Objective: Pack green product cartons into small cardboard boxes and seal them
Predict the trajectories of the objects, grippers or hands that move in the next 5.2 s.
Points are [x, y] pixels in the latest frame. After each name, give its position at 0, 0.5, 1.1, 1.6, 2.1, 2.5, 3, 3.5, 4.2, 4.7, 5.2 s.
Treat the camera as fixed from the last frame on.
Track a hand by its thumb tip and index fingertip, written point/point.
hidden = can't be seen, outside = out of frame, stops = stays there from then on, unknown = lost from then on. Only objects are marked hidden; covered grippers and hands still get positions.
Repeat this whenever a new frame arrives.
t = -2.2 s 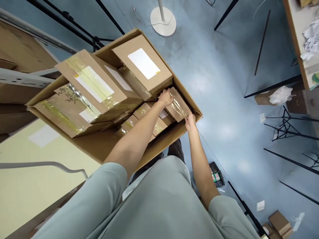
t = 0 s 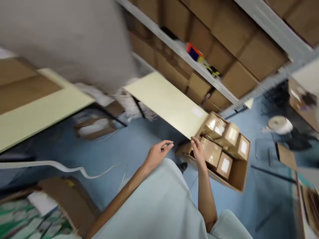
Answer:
green and pink product carton: hidden outside outside outside outside outside outside outside outside outside [94, 100]
left hand: [172, 144]/[173, 145] outside unknown
right hand: [191, 140]/[190, 138] outside/[8, 156] unknown

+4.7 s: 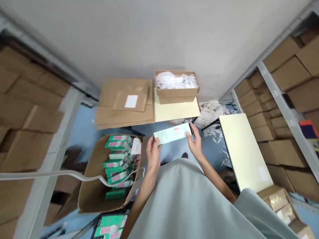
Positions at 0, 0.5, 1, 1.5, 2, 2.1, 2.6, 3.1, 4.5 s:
green and pink product carton: [172, 133] [224, 128] [250, 121] [259, 121] [268, 122] [268, 122] [268, 123] [271, 124] [269, 121]
left hand: [157, 138]/[156, 136] [219, 129]/[214, 123] [241, 121]/[236, 123] [250, 120]/[244, 125] [252, 120]/[250, 124] [253, 122]/[251, 127] [253, 126]/[251, 125] [255, 124]/[252, 124] [247, 120]/[248, 123]
right hand: [187, 132]/[187, 122] [233, 135]/[237, 128] [260, 121]/[260, 121] [273, 120]/[267, 124] [284, 122]/[276, 124] [283, 122]/[276, 124] stops

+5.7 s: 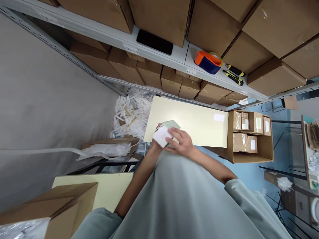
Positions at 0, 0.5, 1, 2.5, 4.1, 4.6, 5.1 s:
green and pink product carton: [166, 133] [164, 125] [153, 120] [160, 110] stops
right hand: [162, 145]/[164, 138] [173, 112]/[175, 120] unknown

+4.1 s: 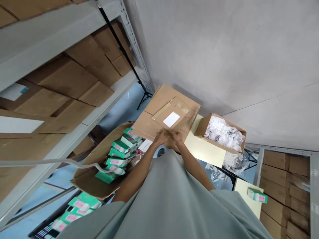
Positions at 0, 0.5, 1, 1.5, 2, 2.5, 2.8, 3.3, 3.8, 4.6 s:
small folding cardboard box with label and old tape: [173, 118] [175, 123] [214, 175] outside outside [263, 238] outside outside outside outside
left hand: [170, 135]/[167, 133] [161, 135]/[164, 136] [202, 169]/[200, 163] [245, 218]/[238, 205] [258, 219]/[254, 212] [256, 215]/[251, 206] [254, 219]/[250, 207] [264, 232]/[261, 219] [259, 227]/[255, 221] [260, 230]/[255, 225]

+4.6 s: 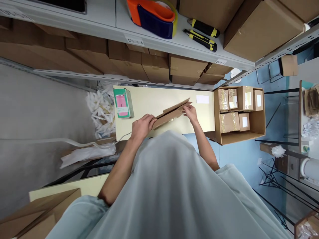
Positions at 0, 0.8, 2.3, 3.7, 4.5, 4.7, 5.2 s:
small folding cardboard box with label and old tape: [171, 114] [161, 117] [166, 113] [160, 112] [158, 116] [158, 116] [161, 114]
left hand: [155, 120]/[155, 121] [142, 113]/[141, 115] [150, 118]/[151, 112] [156, 126]/[149, 114] [148, 118]/[152, 114] [146, 116]/[148, 115] [150, 112]/[152, 112]
right hand: [181, 105]/[184, 108] [180, 124]/[182, 126] [179, 115]/[179, 110] [172, 116]/[171, 112] [172, 115]/[171, 111] [171, 114]/[171, 113] [174, 108]/[173, 105]

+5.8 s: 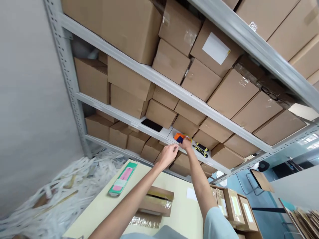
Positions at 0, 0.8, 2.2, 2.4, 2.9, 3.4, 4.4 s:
orange and blue tape dispenser: [181, 138] [168, 182] [162, 229] [174, 220] [175, 201] [172, 201] [168, 205]
left hand: [176, 147]/[179, 148] [159, 193]/[161, 189] [154, 201]/[151, 205] [144, 196]/[140, 200] [145, 196]/[141, 200] [142, 198]/[140, 200] [149, 197]/[146, 200]
right hand: [181, 143]/[183, 138] [162, 186]/[162, 186] [161, 235]/[165, 230] [170, 222]/[175, 223] [171, 202]/[177, 202] [168, 202]/[173, 201] [167, 210]/[172, 206]

